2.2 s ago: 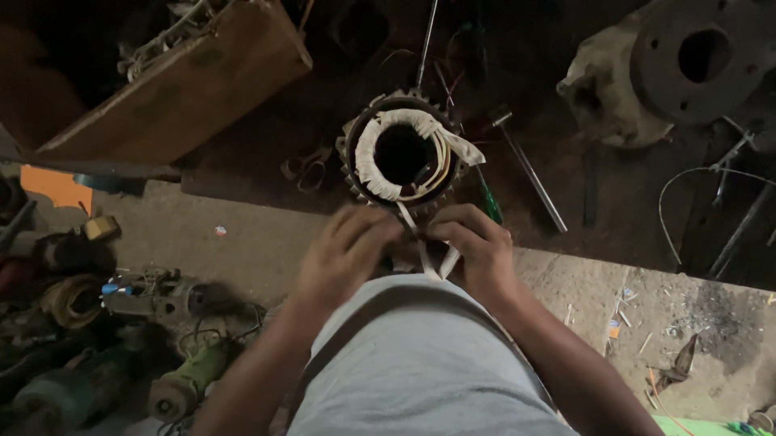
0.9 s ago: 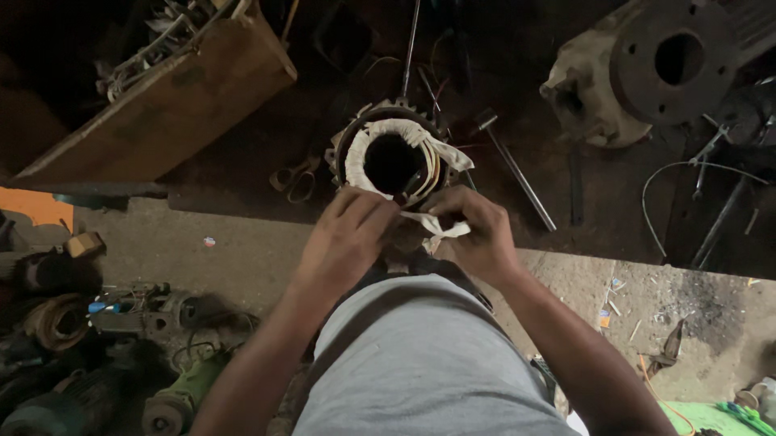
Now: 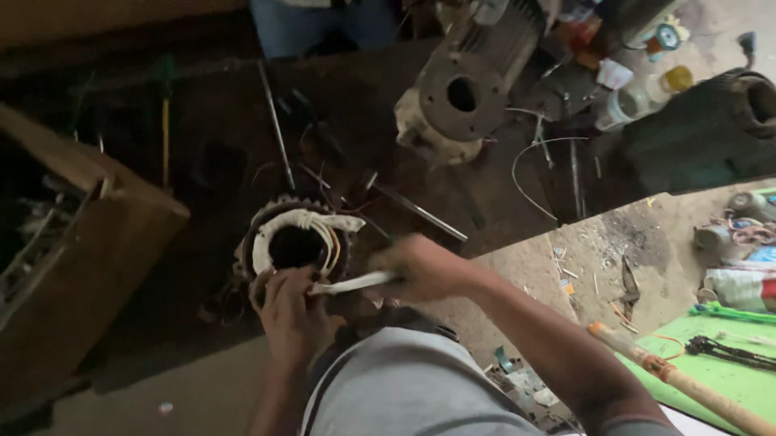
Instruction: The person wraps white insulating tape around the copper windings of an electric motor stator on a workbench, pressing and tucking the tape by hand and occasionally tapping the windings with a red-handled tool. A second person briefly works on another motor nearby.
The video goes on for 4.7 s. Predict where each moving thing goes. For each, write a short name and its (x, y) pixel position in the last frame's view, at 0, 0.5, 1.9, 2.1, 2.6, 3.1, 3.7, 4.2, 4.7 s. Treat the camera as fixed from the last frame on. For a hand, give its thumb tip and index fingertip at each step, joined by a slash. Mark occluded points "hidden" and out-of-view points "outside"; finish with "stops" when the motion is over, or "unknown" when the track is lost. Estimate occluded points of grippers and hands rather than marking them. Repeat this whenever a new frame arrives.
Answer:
finned electric motor stator: (293, 248) (293, 248) (316, 257) (312, 252) (279, 244) (284, 244) (282, 242) (308, 242) (309, 243)
white insulating tape strip: (354, 283) (429, 309) (361, 298) (360, 297) (372, 241) (353, 214) (336, 281) (391, 300) (355, 284)
thin wire threading needle: hidden hidden (332, 251) (320, 255) (332, 205) (322, 245) hidden hidden hidden
left hand: (326, 293)/(313, 276) (318, 285)/(315, 267) (312, 305)/(314, 284) (313, 304)/(319, 278) (325, 296)/(314, 288) (329, 297)/(316, 307) (317, 285)/(310, 262) (331, 275)/(318, 269) (326, 291)/(309, 257)
right hand: (378, 296)/(377, 288) (534, 327)/(535, 316) (361, 252)/(345, 232) (348, 254)/(351, 234) (353, 204)/(341, 198) (348, 248)/(325, 235) (364, 266)/(344, 257) (488, 361)/(474, 345) (372, 309)/(373, 270)

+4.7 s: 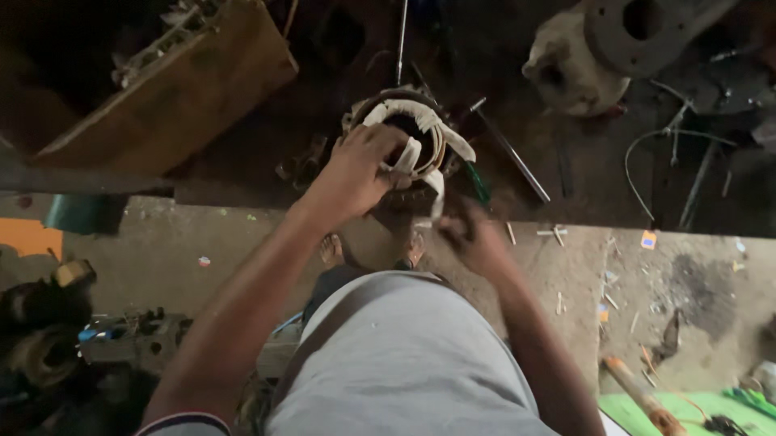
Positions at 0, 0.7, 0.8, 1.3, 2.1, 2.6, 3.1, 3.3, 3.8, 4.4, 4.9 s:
white insulating tape strip: (434, 188) (431, 227) (434, 221) (454, 222) (442, 175) (499, 203) (514, 219) (539, 194) (467, 180) (420, 183) (503, 99)
left hand: (407, 180)/(404, 140) (423, 182)/(413, 172) (422, 186)/(413, 172) (434, 216)/(439, 201) (412, 183)/(414, 165) (421, 171)/(418, 154) (410, 168)/(408, 166) (412, 166)/(411, 166) (401, 167)/(405, 158) (401, 189)/(398, 156) (414, 179)/(413, 158)
right hand: (439, 220)/(453, 186) (437, 314)/(458, 311) (456, 319)/(475, 309) (480, 238)/(462, 208) (460, 157)/(422, 141) (559, 245)/(557, 239) (690, 275)/(692, 248) (727, 243)/(736, 229) (539, 164)/(547, 130) (443, 149)/(432, 115) (519, 106)/(511, 78)

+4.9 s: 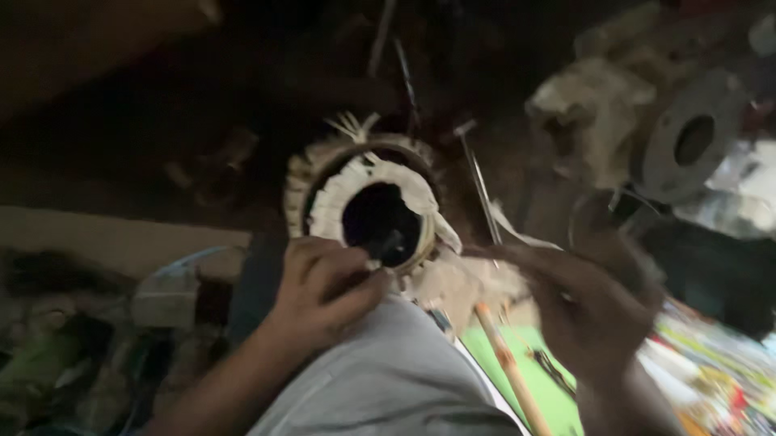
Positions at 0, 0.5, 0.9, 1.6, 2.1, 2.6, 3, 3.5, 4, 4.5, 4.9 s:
finned electric motor stator: (370, 212) (370, 206) (368, 209) (368, 181) (354, 174) (327, 175) (308, 154) (309, 143) (316, 163) (348, 205) (358, 216)
white insulating tape strip: (509, 230) (467, 205) (376, 269) (402, 261) (422, 215) (429, 384) (337, 254) (350, 257) (365, 260) (382, 263) (373, 321)
left hand: (378, 283)/(386, 277) (389, 277)/(377, 299) (393, 278)/(380, 296) (372, 250)/(385, 235) (359, 237)/(364, 215) (333, 221)/(319, 217) (310, 203)/(289, 194) (306, 198)/(289, 184) (314, 227)/(303, 198) (353, 267)/(360, 255) (367, 279)/(363, 260)
right hand: (530, 265)/(537, 243) (446, 237)/(431, 217) (428, 223)/(402, 220) (427, 263)/(426, 245) (386, 342)/(394, 343) outside (381, 325)/(406, 299) (344, 264)/(366, 227) (351, 247)/(361, 191) (372, 270)/(410, 238) (366, 373)/(375, 360)

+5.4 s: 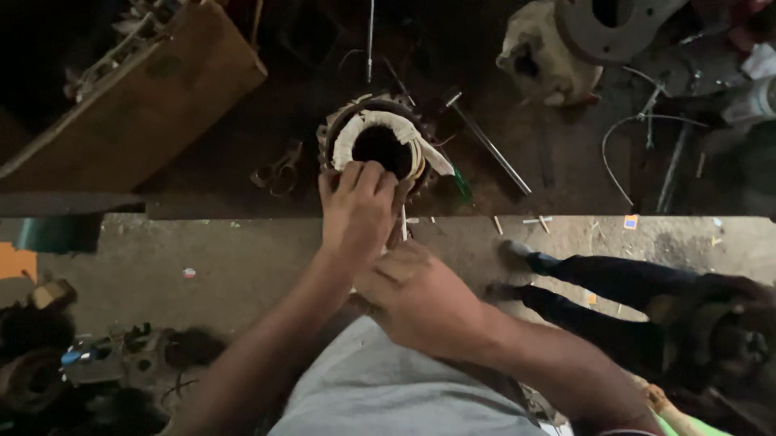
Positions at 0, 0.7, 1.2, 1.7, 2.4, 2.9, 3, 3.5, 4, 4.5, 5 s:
white insulating tape strip: (404, 224) (424, 235) (395, 198) (387, 205) (383, 215) (384, 215) (386, 216) (384, 208) (378, 199) (352, 188) (351, 195)
red-tipped mallet with metal shaft: (489, 144) (489, 144) (489, 219) (425, 188) (382, 66) (405, 140) (375, 130) (464, 77) (437, 82) (382, 93) (382, 93)
left hand: (404, 182)/(390, 178) (348, 202)/(378, 220) (342, 192)/(374, 210) (351, 191)/(376, 211) (351, 198)/(376, 219) (352, 199)/(375, 221) (352, 202)/(375, 220) (350, 200)/(348, 202) (343, 188)/(320, 163) (337, 151)/(327, 118) (325, 178)/(321, 143)
right hand: (360, 306)/(368, 291) (478, 147)/(479, 116) (503, 194)/(476, 167) (513, 214)/(487, 205) (494, 148)/(473, 141) (513, 173)/(479, 149) (487, 157)/(441, 135) (527, 133)/(513, 102) (423, 76)/(405, 57) (424, 115)/(419, 83) (397, 189)/(396, 174)

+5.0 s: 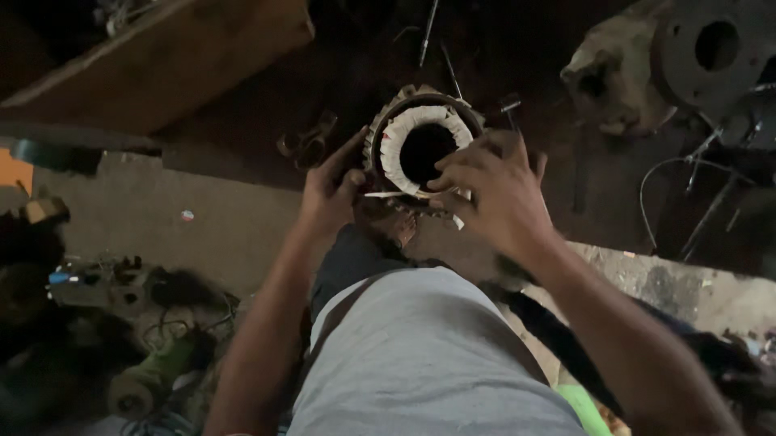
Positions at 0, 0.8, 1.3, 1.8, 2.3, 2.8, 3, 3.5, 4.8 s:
white insulating tape strip: (383, 194) (419, 251) (406, 223) (414, 263) (418, 259) (424, 225) (428, 192) (413, 216) (468, 257)
left hand: (360, 171)/(363, 132) (367, 286)/(398, 274) (378, 277)/(403, 262) (384, 229)/(403, 214) (386, 236)/(397, 217) (395, 212)/(403, 192) (393, 209)/(404, 162) (397, 204)/(411, 187) (392, 198)/(414, 194)
right hand: (437, 202)/(439, 186) (411, 286)/(399, 270) (416, 266)/(425, 235) (409, 247)/(414, 227) (410, 245)/(414, 221) (440, 229)/(440, 201) (448, 201)/(443, 181) (443, 211)/(434, 176) (519, 295)/(532, 255)

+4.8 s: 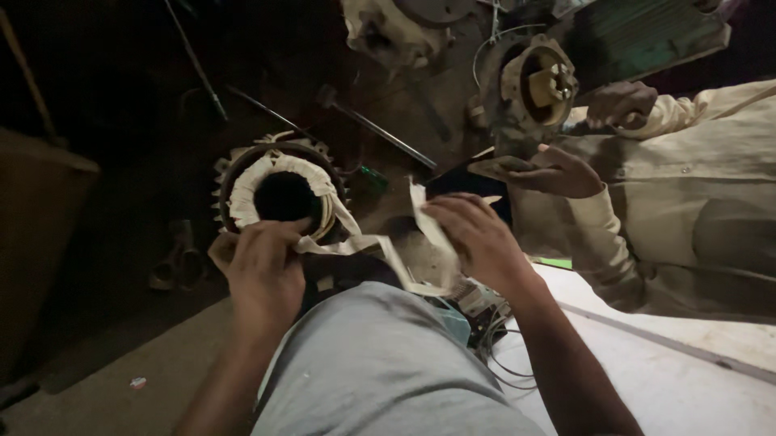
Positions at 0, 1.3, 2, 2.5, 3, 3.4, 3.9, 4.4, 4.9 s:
finned electric motor stator: (281, 196) (271, 185) (274, 188) (276, 192) (270, 182) (277, 188) stops
white insulating tape strip: (386, 246) (343, 208) (341, 205) (349, 215) (325, 221) (338, 197) (339, 235) (339, 233) (339, 220)
left hand: (290, 247)/(304, 233) (315, 230)/(303, 250) (319, 229)/(303, 255) (321, 235)/(304, 256) (295, 244)/(292, 218) (294, 230)/(296, 207) (295, 222)/(291, 210) (308, 238)/(301, 220) (317, 218)/(315, 225)
right hand: (445, 242)/(430, 207) (349, 178)/(325, 164) (348, 184)/(321, 175) (323, 190)/(302, 187) (319, 229)/(306, 206) (359, 200)/(365, 187) (361, 260)/(365, 253) (377, 222)/(377, 217) (368, 257)/(368, 223)

